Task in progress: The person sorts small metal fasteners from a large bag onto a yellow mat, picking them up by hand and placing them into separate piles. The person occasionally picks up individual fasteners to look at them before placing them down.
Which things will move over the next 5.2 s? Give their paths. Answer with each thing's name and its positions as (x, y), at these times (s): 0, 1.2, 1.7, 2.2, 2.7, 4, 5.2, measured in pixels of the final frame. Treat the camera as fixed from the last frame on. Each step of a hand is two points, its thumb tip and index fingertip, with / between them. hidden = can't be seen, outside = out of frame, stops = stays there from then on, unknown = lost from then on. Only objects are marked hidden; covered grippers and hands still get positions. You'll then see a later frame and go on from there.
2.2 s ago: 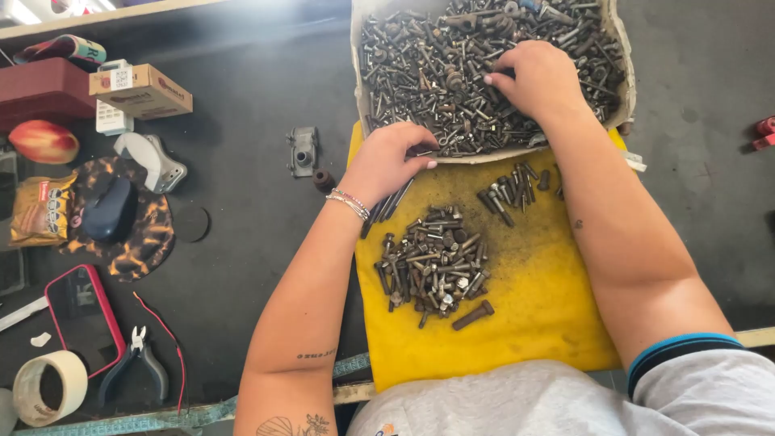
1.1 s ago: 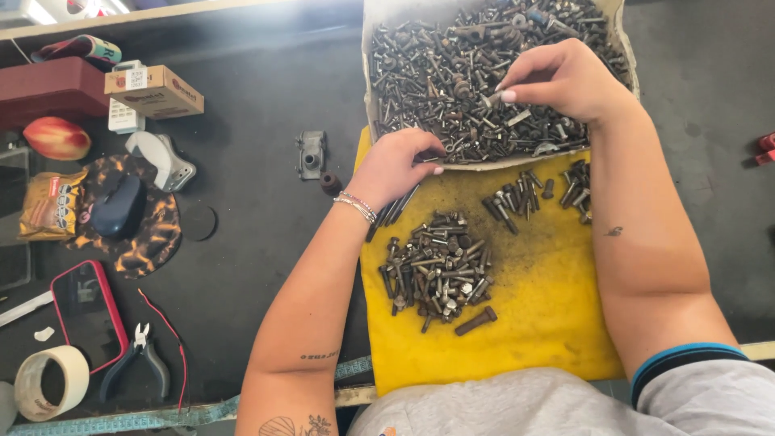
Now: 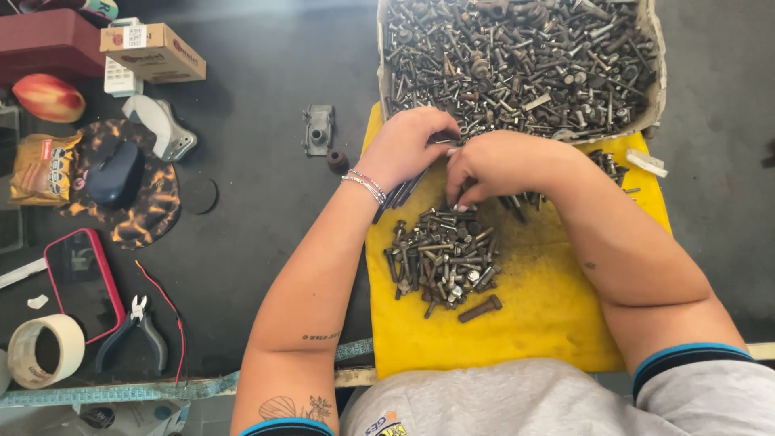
short silver bolt: (458, 208) (465, 187) stops
right hand: (460, 212)/(456, 205) (538, 128)/(534, 117) (437, 206)/(433, 193) (439, 211)/(439, 198) (449, 212)/(450, 195) (562, 107)/(554, 87) (534, 27)/outside

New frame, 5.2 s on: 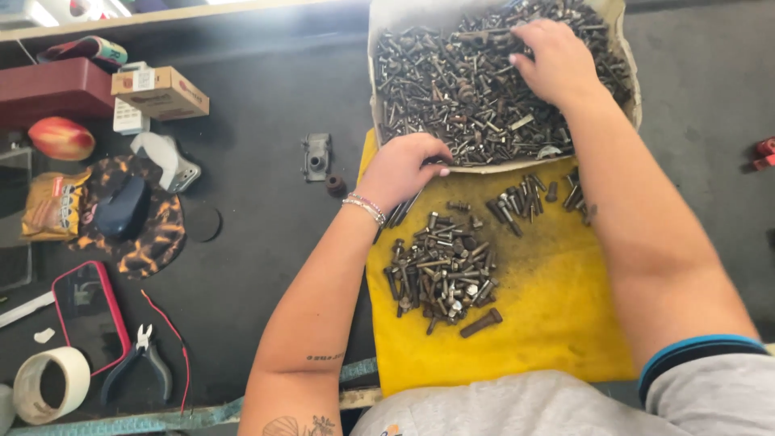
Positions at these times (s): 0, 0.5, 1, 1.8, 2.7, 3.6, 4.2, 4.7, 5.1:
round metal bushing: hidden (551, 37) (545, 174) (527, 193) (537, 192) (536, 189) (528, 184) stops
dark steel bolt: hidden (548, 29) (530, 175) (516, 188) (522, 184) (521, 181) (514, 177) stops
left hand: (445, 168)/(449, 162) (446, 168)/(451, 159) (525, 196)/(523, 170) (511, 188)/(520, 174) (515, 178)/(518, 172) (511, 176)/(510, 168) (507, 173)/(506, 165) stops
right hand: (514, 56)/(515, 28) (550, 47)/(548, 16) (549, 186)/(550, 159) (539, 181)/(523, 217) (533, 196)/(544, 179) (535, 190)/(532, 184) (523, 193)/(523, 183) (517, 196)/(525, 174) (517, 196)/(530, 174)

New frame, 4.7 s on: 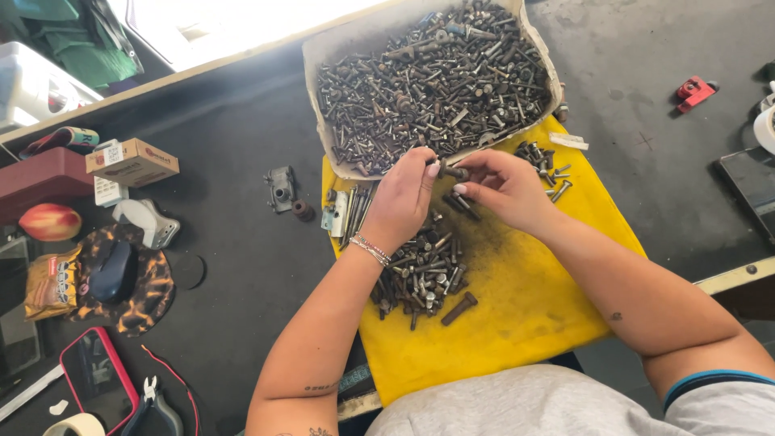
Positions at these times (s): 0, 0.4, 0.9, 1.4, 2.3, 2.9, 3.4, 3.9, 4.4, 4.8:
round metal bushing: (461, 173) (462, 175) (459, 172) (446, 183) (484, 164) (457, 191) hidden hidden hidden hidden
dark steel bolt: (447, 170) (448, 171) (444, 167) (442, 168) (479, 183) (455, 207) (461, 209) (451, 201) (439, 209) (437, 210)
left hand: (433, 166)/(434, 160) (435, 168)/(436, 161) (446, 176)/(441, 162) (440, 173)/(436, 162) (410, 232)/(394, 229) (447, 222)/(453, 158) (456, 200)/(460, 193) (338, 181)/(342, 181) (305, 170)/(308, 166) (310, 183)/(309, 169)
right hand: (457, 187)/(459, 165) (457, 187)/(464, 165) (456, 185)/(459, 163) (449, 194)/(445, 181) (487, 178)/(472, 165) (469, 205)/(459, 195) (470, 189)/(455, 191) (463, 192)/(446, 192) (453, 199)/(439, 196) (449, 200)/(435, 198)

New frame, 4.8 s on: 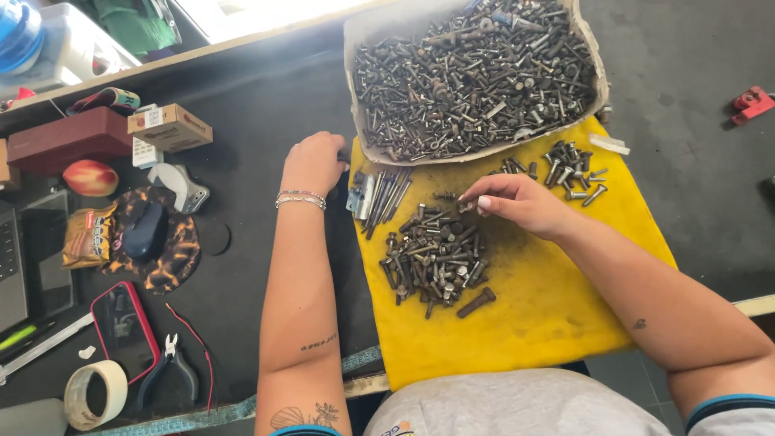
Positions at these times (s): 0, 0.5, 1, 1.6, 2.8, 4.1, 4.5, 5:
steel hex bolt: hidden hidden hidden hidden hidden hidden (451, 62) (429, 219)
left hand: (339, 168)/(339, 154) (372, 143)/(355, 113) (377, 156)/(356, 117) (381, 156)/(353, 116) (380, 161)/(357, 117) (376, 158)/(366, 116) stops
right hand: (479, 198)/(465, 194) (474, 201)/(462, 196) (471, 204)/(459, 201) (476, 193)/(467, 195) (465, 213)/(462, 211) (458, 76)/(460, 59) (446, 71)/(453, 55) (431, 229)/(429, 215)

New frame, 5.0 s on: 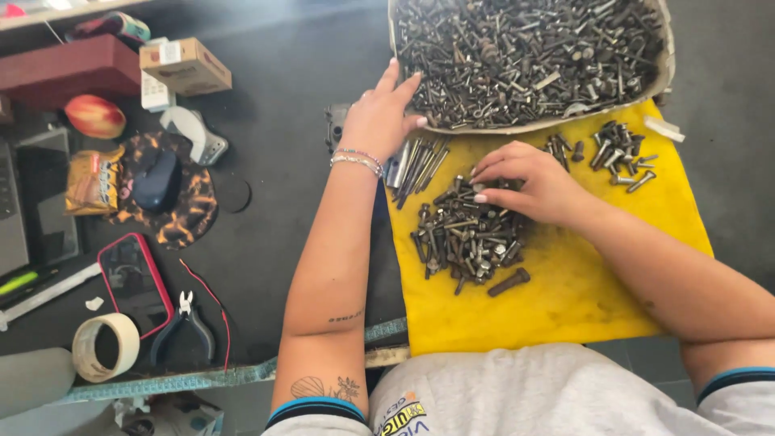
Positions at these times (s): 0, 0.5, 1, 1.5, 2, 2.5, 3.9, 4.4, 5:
right hand: (479, 198)/(476, 184) (507, 152)/(495, 146) (511, 147)/(508, 132) (505, 156)/(503, 135) (501, 163)/(498, 141) (499, 165)/(499, 145) (498, 164)/(497, 148) (520, 127)/(514, 111) outside

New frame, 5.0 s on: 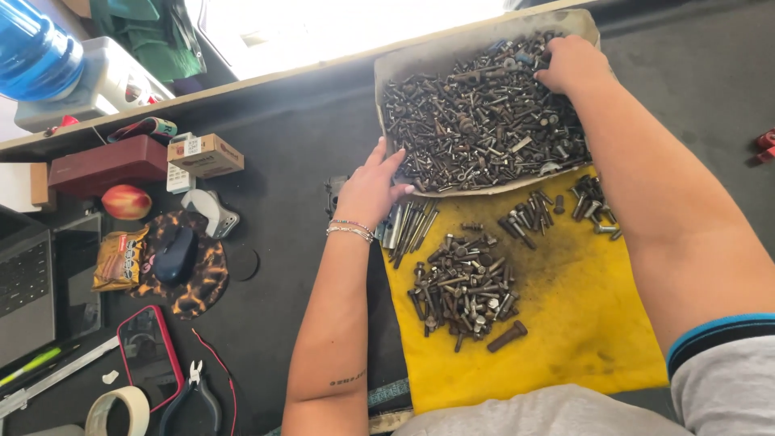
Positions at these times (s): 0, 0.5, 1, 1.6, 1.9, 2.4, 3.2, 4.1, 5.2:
rusty bolt with wide head: hidden (551, 55) (476, 270) (485, 237) (471, 258) (473, 253) hidden hidden hidden
right hand: (536, 72)/(550, 53) (539, 67)/(553, 49) (480, 281)/(470, 262) (484, 247)/(479, 234) (475, 268)/(463, 250) (489, 254)/(476, 241) (490, 225)/(486, 219) stops

